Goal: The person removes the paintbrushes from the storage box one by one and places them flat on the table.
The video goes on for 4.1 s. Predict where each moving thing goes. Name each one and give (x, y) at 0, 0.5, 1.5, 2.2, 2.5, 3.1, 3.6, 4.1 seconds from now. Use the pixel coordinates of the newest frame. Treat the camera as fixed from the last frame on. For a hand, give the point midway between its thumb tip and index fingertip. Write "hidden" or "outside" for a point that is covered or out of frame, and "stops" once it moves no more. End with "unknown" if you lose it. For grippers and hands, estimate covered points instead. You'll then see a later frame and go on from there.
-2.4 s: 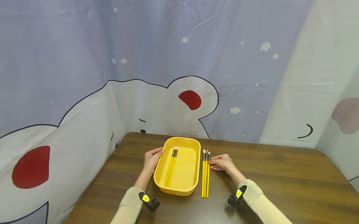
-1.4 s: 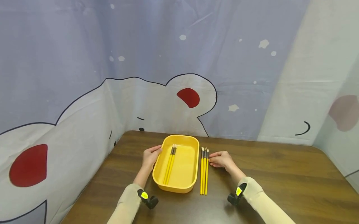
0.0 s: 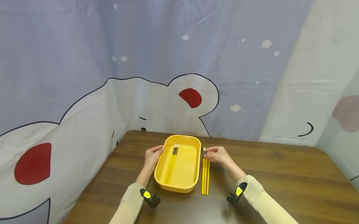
right hand: (203, 153) (199, 147) (190, 147) (186, 147) (183, 148) (179, 147) stops

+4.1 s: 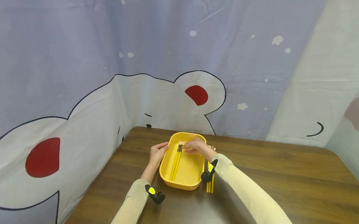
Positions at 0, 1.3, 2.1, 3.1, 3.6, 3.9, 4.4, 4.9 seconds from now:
right hand: (182, 146) (179, 150) stops

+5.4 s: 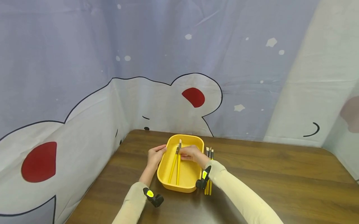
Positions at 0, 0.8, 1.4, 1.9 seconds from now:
right hand: (176, 151) (179, 148) (182, 146) (185, 145)

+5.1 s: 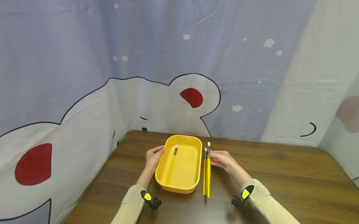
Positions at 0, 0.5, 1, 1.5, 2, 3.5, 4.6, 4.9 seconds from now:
right hand: (207, 153) (211, 155) (212, 156) (212, 157) (212, 158) (211, 157) (202, 150) (199, 149)

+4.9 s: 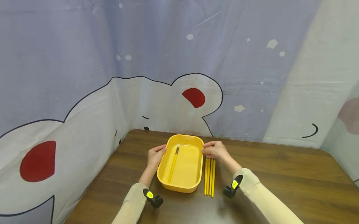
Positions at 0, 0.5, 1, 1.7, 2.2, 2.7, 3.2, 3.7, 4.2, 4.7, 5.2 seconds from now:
right hand: (200, 149) (195, 147) (189, 146) (182, 147) (180, 146) (177, 147) (176, 150) (175, 151) (174, 152) (174, 154) (174, 155)

